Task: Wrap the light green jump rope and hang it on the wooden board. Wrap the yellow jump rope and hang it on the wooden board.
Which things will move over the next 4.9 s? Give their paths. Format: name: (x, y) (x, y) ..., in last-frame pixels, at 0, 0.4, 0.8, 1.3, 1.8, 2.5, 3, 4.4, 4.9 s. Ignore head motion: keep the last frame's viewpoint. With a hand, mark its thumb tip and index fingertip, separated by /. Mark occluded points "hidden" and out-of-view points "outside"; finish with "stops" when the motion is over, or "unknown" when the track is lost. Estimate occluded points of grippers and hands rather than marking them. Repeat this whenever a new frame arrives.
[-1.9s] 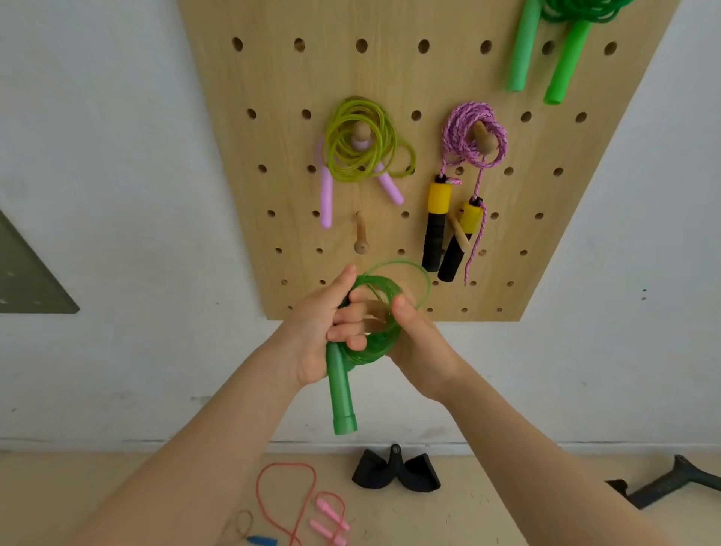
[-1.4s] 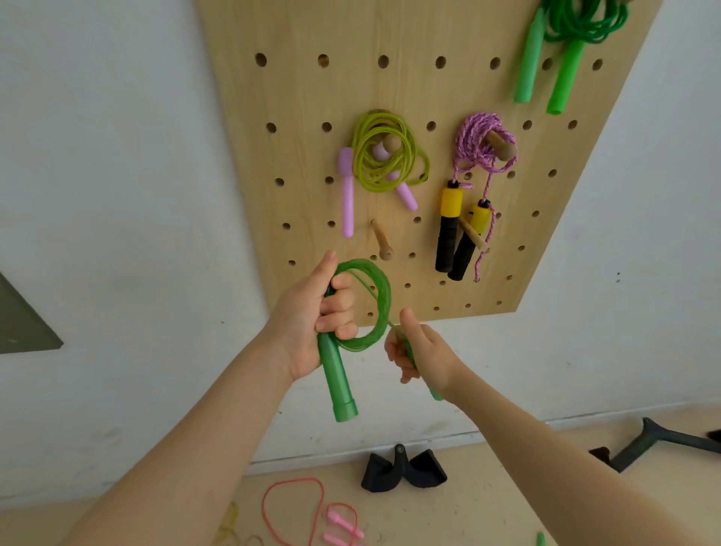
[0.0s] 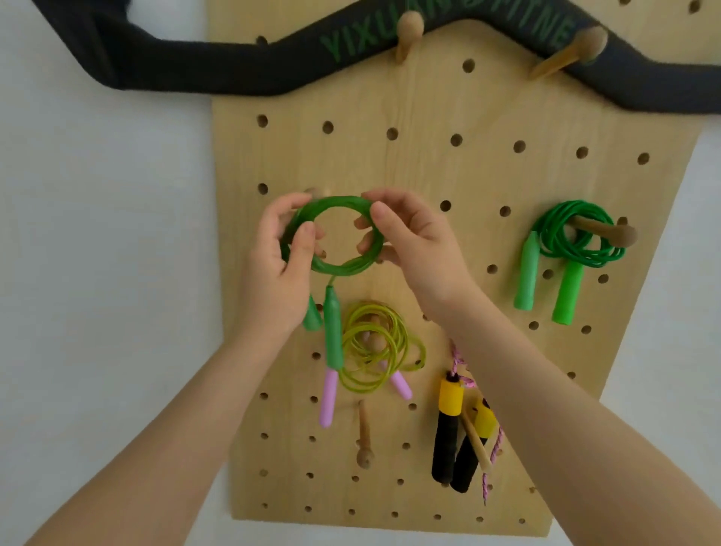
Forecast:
light green jump rope: (332, 250) (317, 217) (324, 229) (321, 306) stops
left hand: (306, 222)/(315, 195) (292, 184)/(302, 158) (305, 210)/(292, 165) (206, 397)/(198, 354) outside outside outside outside outside
right hand: (373, 209)/(361, 201) (342, 176)/(336, 172) (337, 211)/(352, 202) (258, 370)/(254, 371) outside outside outside outside outside

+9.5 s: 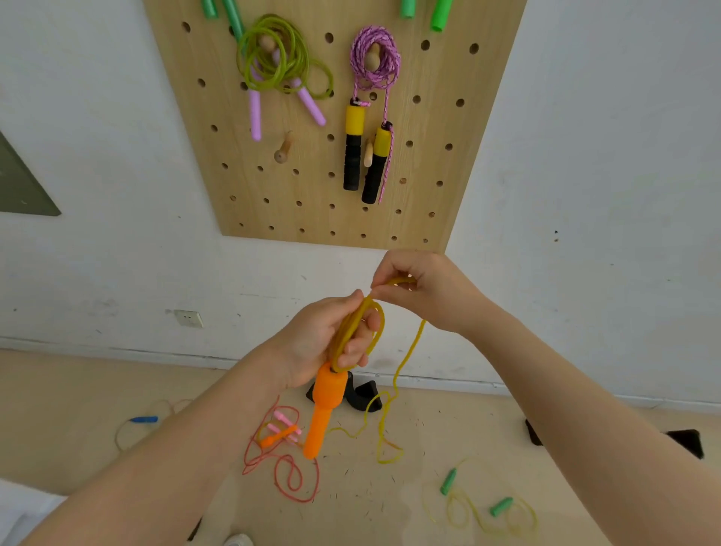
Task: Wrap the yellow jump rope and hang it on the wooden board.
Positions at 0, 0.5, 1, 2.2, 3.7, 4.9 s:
yellow jump rope with orange handles: (353, 338) (363, 338) (281, 287) (275, 293) (268, 304) (363, 337)
left hand: (366, 292)/(380, 332) (363, 281)/(361, 311) (254, 242)/(261, 251) (256, 241)/(273, 257) (256, 260)/(264, 256) (358, 305)/(379, 319)
right hand: (370, 291)/(374, 292) (368, 291)/(364, 294) (410, 307)/(405, 321) (371, 351)/(365, 359) (411, 355)/(364, 344) (413, 245)/(397, 256)

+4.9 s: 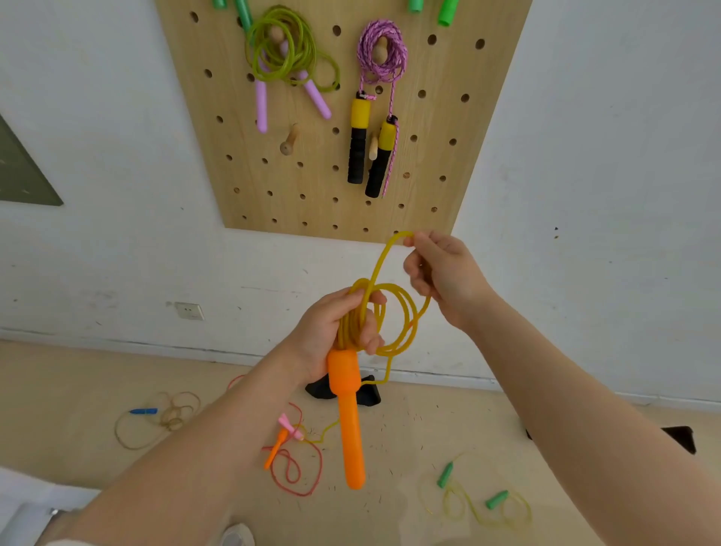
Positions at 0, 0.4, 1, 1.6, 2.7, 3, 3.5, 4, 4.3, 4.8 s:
yellow jump rope with orange handles: (370, 324) (350, 307) (178, 296) outside outside outside outside outside outside outside
left hand: (365, 292)/(386, 306) (352, 268)/(351, 291) (184, 270)/(183, 270) outside outside outside outside outside outside outside
right hand: (419, 235)/(404, 246) (376, 288)/(370, 303) (228, 333)/(237, 333) (4, 236)/(45, 223) outside outside outside outside outside outside

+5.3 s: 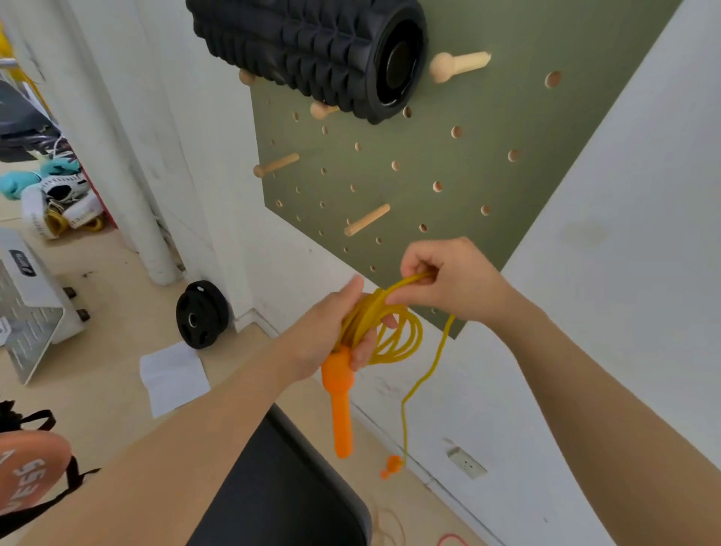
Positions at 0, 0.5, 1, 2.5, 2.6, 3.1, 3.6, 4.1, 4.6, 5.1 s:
yellow jump rope with orange handles: (377, 332) (364, 249) (344, 294) (385, 276) (373, 255) (339, 291) (339, 298) (323, 301) (325, 319) (325, 294)
left hand: (367, 276)/(394, 332) (362, 222)/(362, 247) (339, 272)/(346, 291) (382, 225)/(380, 269) (373, 228)/(361, 260) (328, 282)/(327, 292) (321, 288)/(331, 287) (313, 282)/(325, 286) (326, 300)/(336, 297) (322, 279)/(323, 278)
right hand: (382, 297)/(411, 284) (395, 302)/(390, 322) (352, 282)/(355, 292) (376, 243)/(385, 247) (370, 275)/(379, 275) (410, 204)/(394, 214) (372, 213)/(383, 200) (327, 277)/(326, 284) (316, 301)/(310, 253) (341, 240)/(309, 267)

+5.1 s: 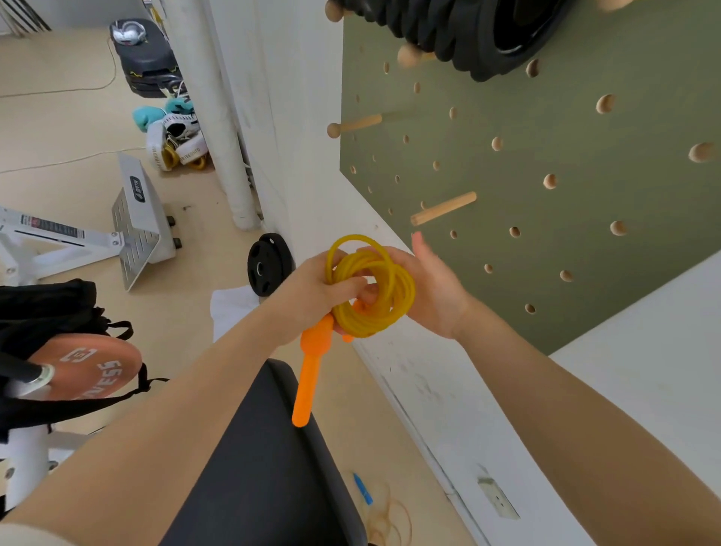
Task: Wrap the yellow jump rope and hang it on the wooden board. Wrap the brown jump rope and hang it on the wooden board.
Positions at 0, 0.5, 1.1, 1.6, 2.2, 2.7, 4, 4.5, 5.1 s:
yellow jump rope with orange handles: (367, 293) (377, 271) (414, 227) (449, 210) (454, 218) (454, 218) hidden hidden hidden
brown jump rope with blue handles: (382, 514) (382, 514) (382, 514) (382, 514) (382, 514) (382, 514) (382, 514) (371, 511) outside
left hand: (367, 275)/(369, 273) (370, 245)/(376, 253) (399, 207)/(410, 203) (448, 189)/(457, 175) (403, 247)/(412, 241) (407, 534)/outside outside outside outside
right hand: (400, 232)/(355, 257) (432, 238)/(385, 282) (429, 212)/(428, 196) (461, 209)/(468, 180) (479, 266)/(475, 249) outside outside outside outside

